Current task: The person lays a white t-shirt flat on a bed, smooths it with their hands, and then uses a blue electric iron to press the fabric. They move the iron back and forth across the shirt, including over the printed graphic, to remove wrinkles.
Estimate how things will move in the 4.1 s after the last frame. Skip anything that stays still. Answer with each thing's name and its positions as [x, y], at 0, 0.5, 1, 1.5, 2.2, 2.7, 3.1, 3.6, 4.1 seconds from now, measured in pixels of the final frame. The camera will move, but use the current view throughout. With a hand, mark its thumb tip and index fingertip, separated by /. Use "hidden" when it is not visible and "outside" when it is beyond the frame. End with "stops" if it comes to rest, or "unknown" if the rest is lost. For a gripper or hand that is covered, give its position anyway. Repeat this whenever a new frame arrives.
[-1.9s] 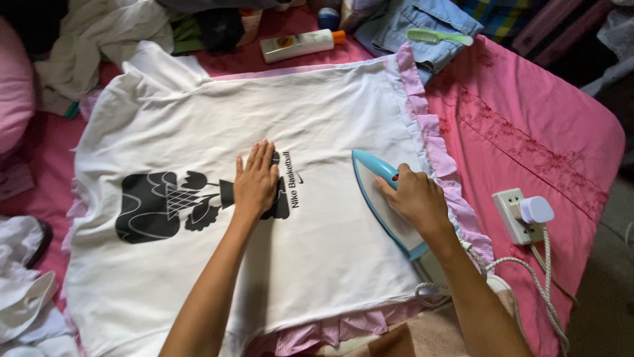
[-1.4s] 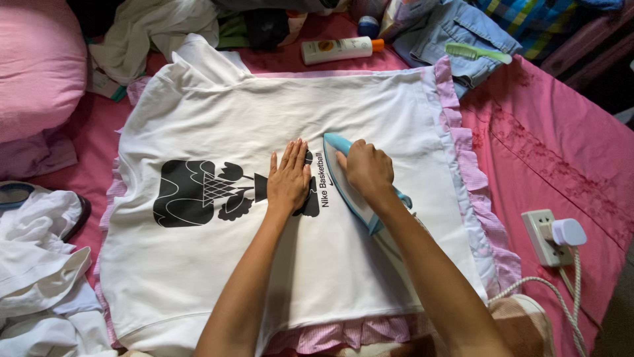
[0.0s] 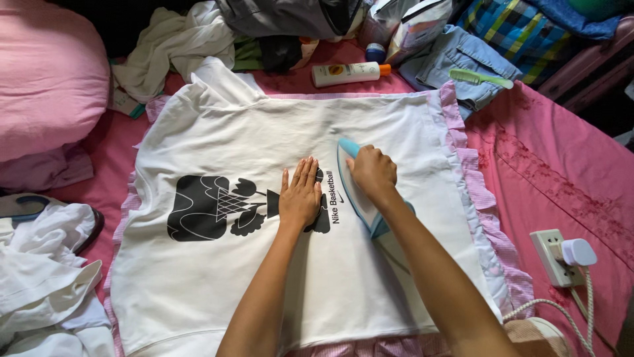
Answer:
blue and white electric iron: [367, 188] [372, 189] [380, 189] [385, 189] [392, 179] [401, 180] [409, 183] [422, 183] [430, 184]
right hand: [347, 160]/[366, 158] [354, 161]/[373, 159] [363, 161]/[383, 160] [369, 158]/[389, 159] [376, 148]/[394, 151] [384, 149]/[404, 152] [395, 152]/[415, 156] [407, 153]/[427, 155] [413, 154]/[432, 156]

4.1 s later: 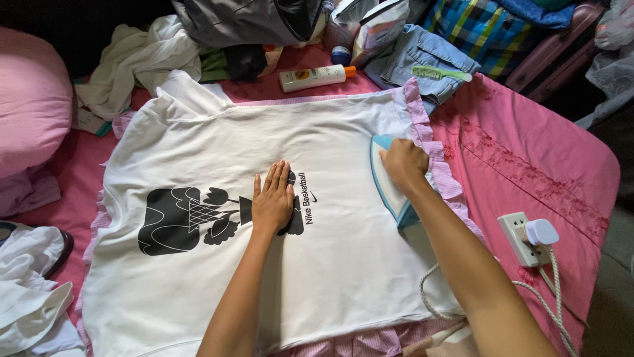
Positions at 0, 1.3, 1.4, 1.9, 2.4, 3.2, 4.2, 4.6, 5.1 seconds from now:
blue and white electric iron: [399, 181] [415, 190] [414, 193] [372, 164] [364, 150] [370, 158] [375, 161] [382, 163] [372, 155]
right hand: [381, 154]/[400, 155] [400, 163]/[418, 166] [395, 164]/[416, 164] [352, 139]/[368, 139] [347, 124]/[363, 124] [356, 133]/[374, 132] [359, 136]/[376, 135] [363, 137]/[381, 136] [356, 129]/[372, 129]

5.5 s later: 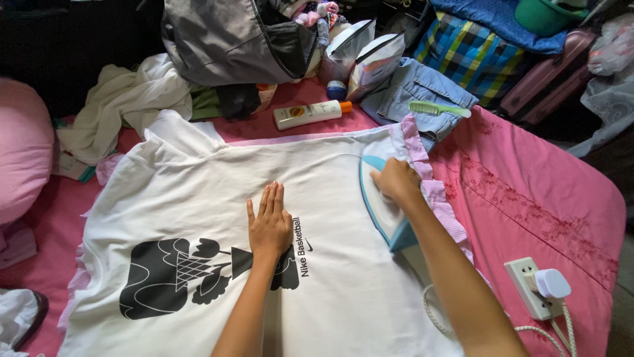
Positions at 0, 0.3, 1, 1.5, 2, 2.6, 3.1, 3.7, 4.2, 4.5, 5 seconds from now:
blue and white electric iron: [389, 201] [397, 205] [396, 180] [392, 172] [388, 179] [385, 179] [385, 185] [392, 185] [391, 182] [397, 182] [358, 203]
right hand: [370, 174]/[390, 172] [379, 179]/[399, 179] [380, 152]/[398, 151] [375, 145]/[394, 144] [369, 152]/[387, 151] [365, 152]/[383, 149] [364, 159]/[383, 157] [370, 167]/[388, 160] [370, 161]/[390, 156] [376, 165]/[397, 158] [340, 184]/[359, 177]

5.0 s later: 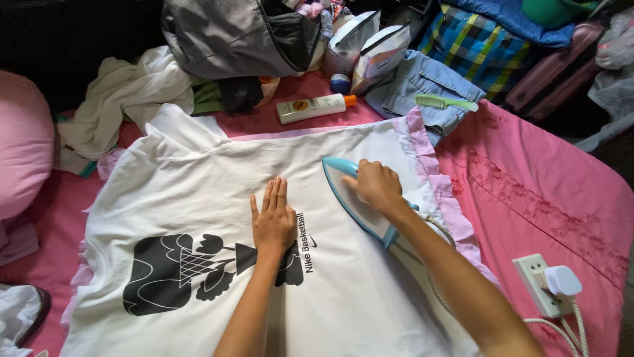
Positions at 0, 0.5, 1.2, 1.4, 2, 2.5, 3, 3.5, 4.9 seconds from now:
blue and white electric iron: [366, 199] [353, 172] [355, 169] [358, 174] [365, 172] [375, 180] [383, 175] [391, 169] [400, 164]
right hand: [347, 180]/[367, 173] [335, 146]/[352, 144] [337, 144]/[354, 142] [340, 148]/[357, 146] [348, 145]/[366, 144] [355, 153]/[373, 148] [364, 151]/[383, 146] [374, 144]/[392, 140] [384, 137]/[402, 134]

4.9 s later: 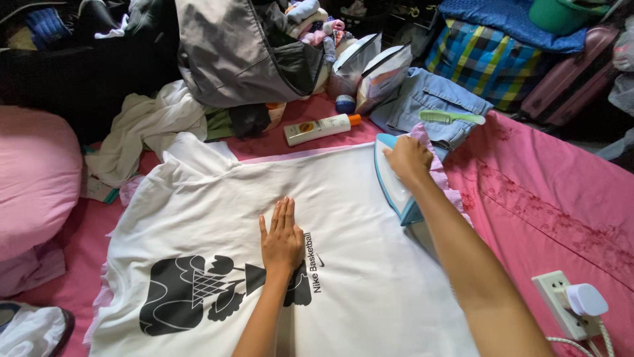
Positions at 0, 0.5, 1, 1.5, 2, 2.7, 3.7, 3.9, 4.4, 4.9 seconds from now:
blue and white electric iron: [401, 178] [391, 266] [356, 269] [337, 245] [317, 228] [310, 230] [310, 235] [310, 236] [302, 238] [285, 239]
left hand: [295, 227]/[288, 198] [290, 231]/[284, 207] [232, 267]/[225, 240] [188, 276]/[177, 249] [180, 280]/[169, 252] stops
right hand: [384, 152]/[401, 149] [367, 244]/[393, 240] [327, 249]/[349, 241] [304, 234]/[333, 223] [278, 233]/[307, 213] [279, 245]/[301, 218] [283, 257]/[302, 230] [280, 255]/[298, 228] [275, 258]/[290, 230] [258, 259]/[277, 235]

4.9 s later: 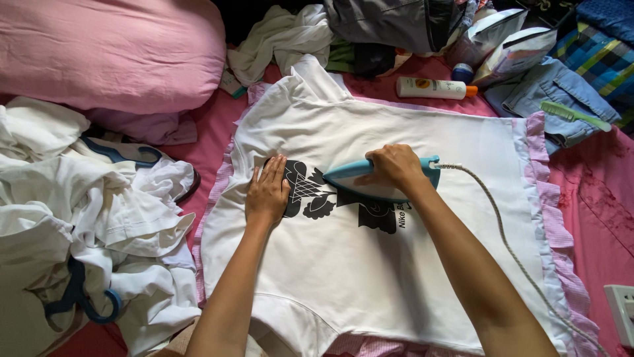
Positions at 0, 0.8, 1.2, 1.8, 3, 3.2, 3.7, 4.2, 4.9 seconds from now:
blue and white electric iron: [385, 177] [370, 171] [361, 167] [343, 163] [317, 152] [312, 153] [293, 148] [289, 146] [289, 140]
left hand: [285, 182]/[283, 156] [286, 181]/[283, 157] [283, 176]/[281, 154] [238, 153]/[229, 161] [231, 157]/[225, 162] stops
right hand: [357, 186]/[379, 171] [339, 174]/[366, 165] [329, 167]/[357, 160] [314, 170]/[336, 154] [287, 155]/[314, 145] [284, 162]/[306, 143] [267, 158]/[287, 138] [265, 155]/[279, 134] [257, 141]/[279, 124]

